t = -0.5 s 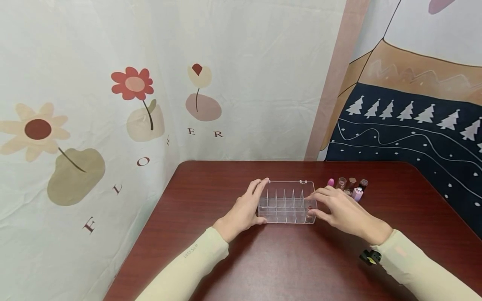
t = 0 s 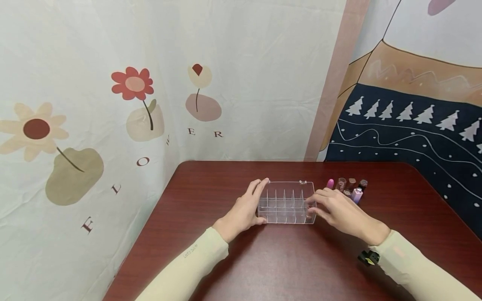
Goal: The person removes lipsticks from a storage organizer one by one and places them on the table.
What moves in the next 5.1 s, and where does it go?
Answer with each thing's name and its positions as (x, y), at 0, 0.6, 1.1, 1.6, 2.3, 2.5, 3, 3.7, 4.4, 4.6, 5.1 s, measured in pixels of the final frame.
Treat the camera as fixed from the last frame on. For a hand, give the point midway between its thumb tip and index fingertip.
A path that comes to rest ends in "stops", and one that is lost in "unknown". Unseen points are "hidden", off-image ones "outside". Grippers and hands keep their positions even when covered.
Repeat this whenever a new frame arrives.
clear rose-gold lipstick tube: (310, 212) (310, 208) (313, 201) (320, 193) (335, 186) (341, 184) (352, 181) (361, 179) (370, 178) (371, 179) (373, 182)
right hand: (302, 208) (304, 202) (308, 196) (317, 189) (334, 181) (339, 179) (349, 175) (360, 173) (369, 171) (371, 172) (373, 174)

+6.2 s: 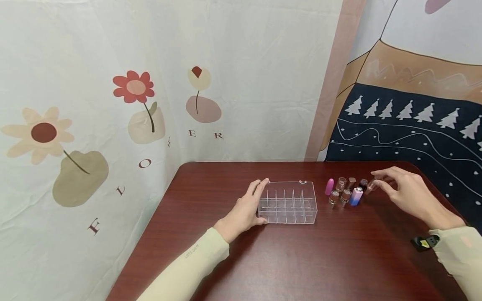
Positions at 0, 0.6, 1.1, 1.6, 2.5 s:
clear rose-gold lipstick tube: (371, 187) (366, 194) (365, 196) stops
right hand: (369, 180) (364, 187) (362, 191) stops

